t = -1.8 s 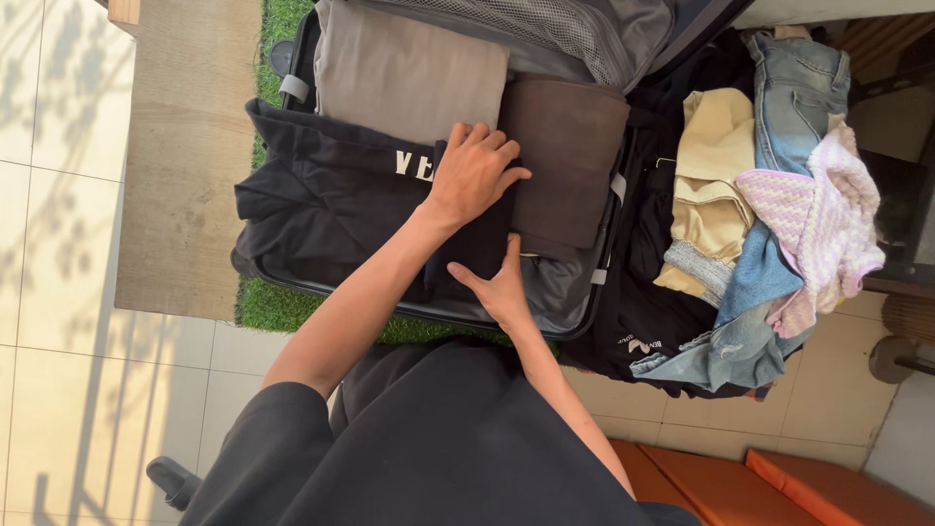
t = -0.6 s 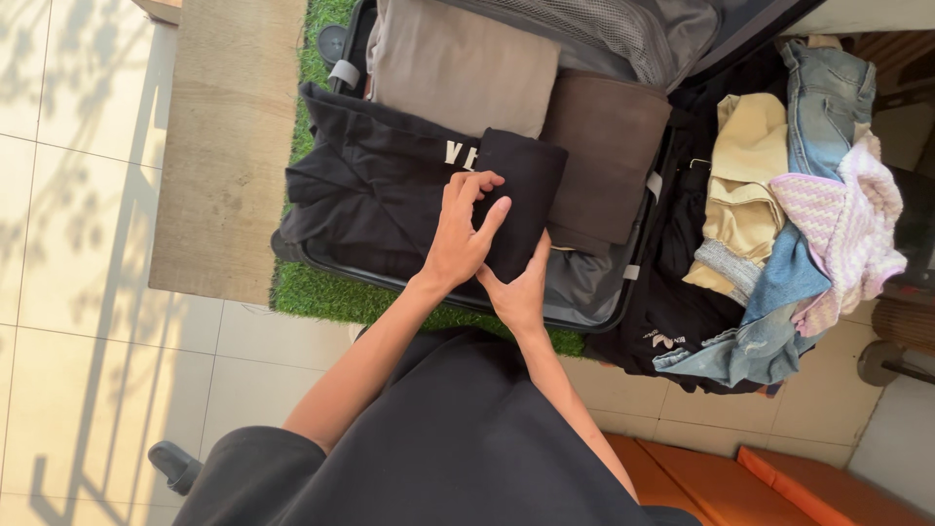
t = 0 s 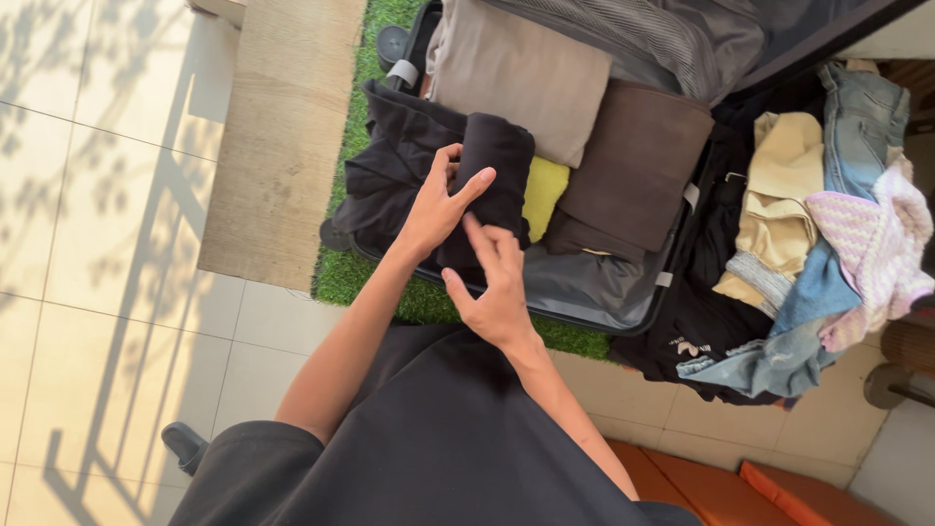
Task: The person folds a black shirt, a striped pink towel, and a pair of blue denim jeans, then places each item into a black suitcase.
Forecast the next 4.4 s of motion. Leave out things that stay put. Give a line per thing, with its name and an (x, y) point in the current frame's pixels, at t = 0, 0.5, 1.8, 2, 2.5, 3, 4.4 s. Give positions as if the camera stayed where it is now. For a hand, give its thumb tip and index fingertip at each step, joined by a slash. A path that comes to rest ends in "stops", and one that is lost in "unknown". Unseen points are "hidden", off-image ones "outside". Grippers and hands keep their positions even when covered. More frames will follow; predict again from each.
black shirt: (438, 183) (426, 180) (420, 189) (429, 192) (435, 193) (426, 189) (466, 192)
left hand: (486, 174)/(467, 149) (445, 161)/(423, 128) (485, 222)/(443, 170) (477, 251)/(433, 191) (452, 271)/(452, 255) (425, 276)/(429, 268) (474, 201)/(461, 163)
right hand: (447, 276)/(467, 217) (461, 242)/(458, 230) (483, 148)/(492, 121) (484, 126)/(495, 132) (478, 127)/(483, 128) (467, 124)/(487, 132) (503, 182)/(527, 163)

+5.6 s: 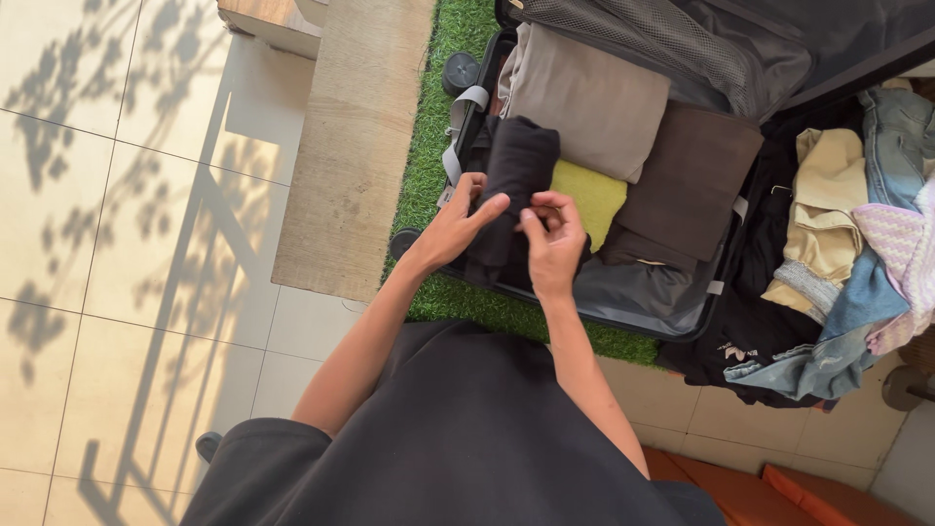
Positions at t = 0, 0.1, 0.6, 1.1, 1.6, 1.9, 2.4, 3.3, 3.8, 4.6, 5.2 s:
black shirt: (514, 193) (499, 186) (482, 189) (515, 234) (534, 247) (538, 249) (550, 244) (555, 244) (553, 247) (541, 243) (535, 251)
left hand: (501, 200)/(487, 181) (495, 210)/(465, 174) (457, 194)/(436, 165) (494, 225)/(509, 193) (512, 198)/(478, 175) (513, 222)/(478, 206) (509, 196)/(503, 200) (509, 190)/(506, 197) (516, 189)/(501, 210) (470, 188)/(475, 195) (490, 214)/(481, 230)
right hand: (526, 212)/(536, 197) (505, 213)/(511, 198) (528, 169)/(528, 153) (587, 212)/(581, 219) (580, 262)/(588, 250) (593, 248)/(598, 244) (610, 217)/(602, 249) (614, 229)/(612, 224) (607, 232)/(620, 235) (598, 238)/(599, 232) (571, 247)/(594, 238)

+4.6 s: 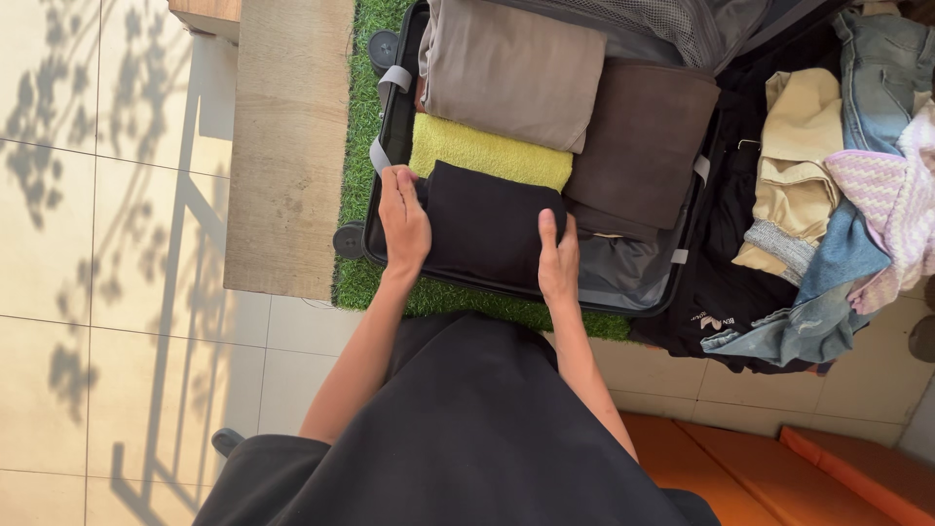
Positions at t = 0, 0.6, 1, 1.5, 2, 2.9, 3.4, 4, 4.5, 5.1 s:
black shirt: (491, 224) (485, 232) (508, 241) (630, 257) (610, 257) (622, 261) (620, 248) (606, 245) (612, 256) (615, 250)
left hand: (403, 173)/(414, 180) (432, 198)/(431, 216) (447, 206)/(454, 218) (578, 228)/(572, 219) (574, 229)/(552, 222) (603, 260)/(591, 233) (619, 263)/(611, 214) (608, 249)/(606, 211) (585, 262)/(598, 226) (611, 298)/(599, 288)
right hand: (550, 213)/(560, 207) (516, 226)/(547, 213) (537, 237)/(564, 225) (659, 264)/(679, 246) (636, 252)/(668, 241) (637, 268)/(666, 242) (615, 262)/(636, 220) (590, 261)/(619, 216) (615, 269)/(632, 227) (633, 298)/(629, 289)

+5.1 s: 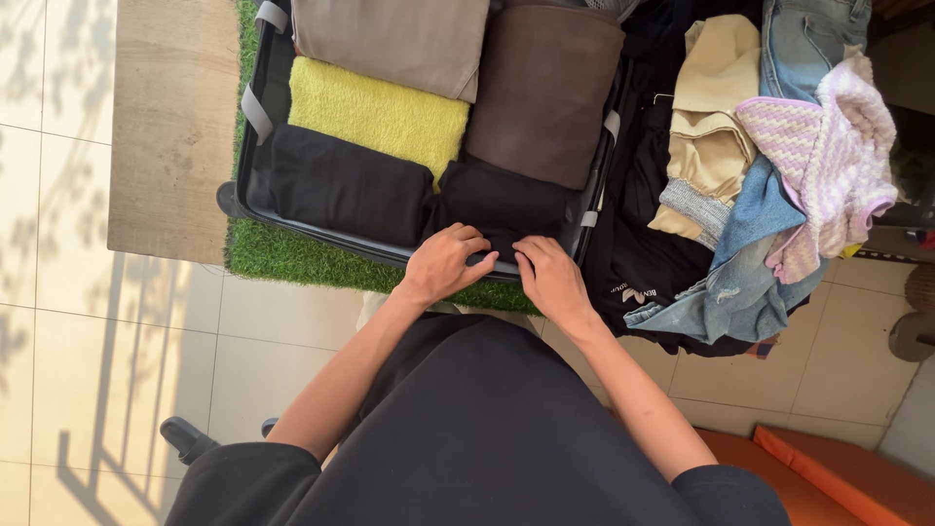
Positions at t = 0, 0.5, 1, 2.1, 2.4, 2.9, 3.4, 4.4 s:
left hand: (495, 256)/(486, 246) (489, 234)/(472, 240) (511, 222)/(491, 164) (450, 302)/(453, 277) (415, 312)/(421, 294) (400, 339)/(402, 330) (450, 350)/(452, 341) (861, 249)/(889, 235)
right hand: (520, 256)/(517, 247) (517, 252)/(514, 243) (484, 257)/(524, 184) (464, 302)/(480, 266) (430, 312)/(434, 282) (411, 341)/(413, 322) (465, 351)/(465, 336) (839, 275)/(863, 261)

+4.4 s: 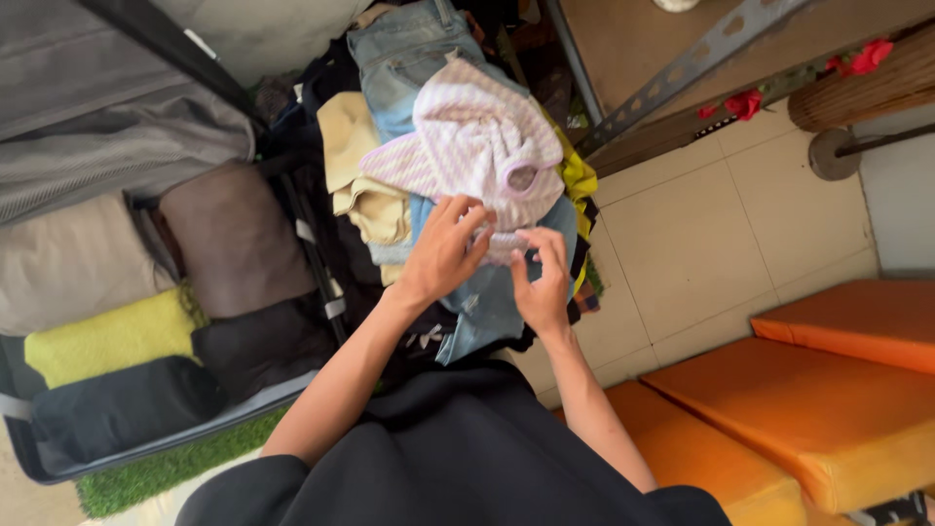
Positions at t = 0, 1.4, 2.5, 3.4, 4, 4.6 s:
striped pink towel: (475, 153) (456, 203) (279, 358) (142, 323) (157, 283) (160, 287)
left hand: (488, 238)/(492, 219) (397, 229)/(396, 219) (107, 421)/(102, 414) outside outside (190, 369)/(207, 370)
right hand: (514, 253)/(519, 234) (457, 242)/(438, 236) (161, 428)/(172, 412) (195, 204)/(202, 196) (215, 146)/(222, 143) (238, 318)/(238, 311)

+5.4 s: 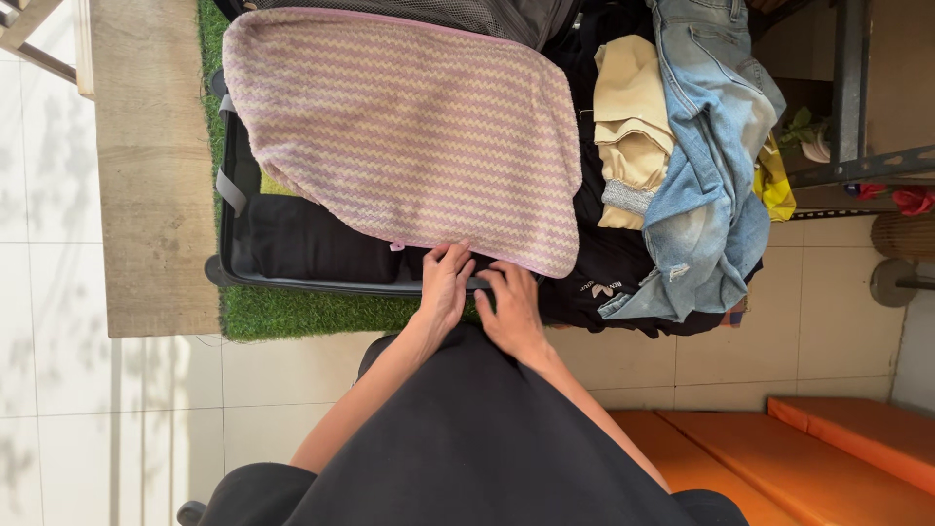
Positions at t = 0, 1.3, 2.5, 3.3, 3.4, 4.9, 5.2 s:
striped pink towel: (409, 139) (420, 149) (431, 163) (419, 134) (376, 140) (383, 179) (373, 175)
left hand: (462, 243)/(451, 242) (489, 242)/(494, 234) (505, 258)/(503, 253) (257, 176)/(270, 148) (189, 179)/(188, 154) (228, 150)/(217, 120) (232, 114)/(240, 97)
right hand: (477, 296)/(482, 274) (621, 160)/(643, 126) (576, 277)/(583, 261) (518, 251)/(516, 244) (517, 249)/(513, 243) (294, 140)/(283, 108) (252, 76)/(251, 56)

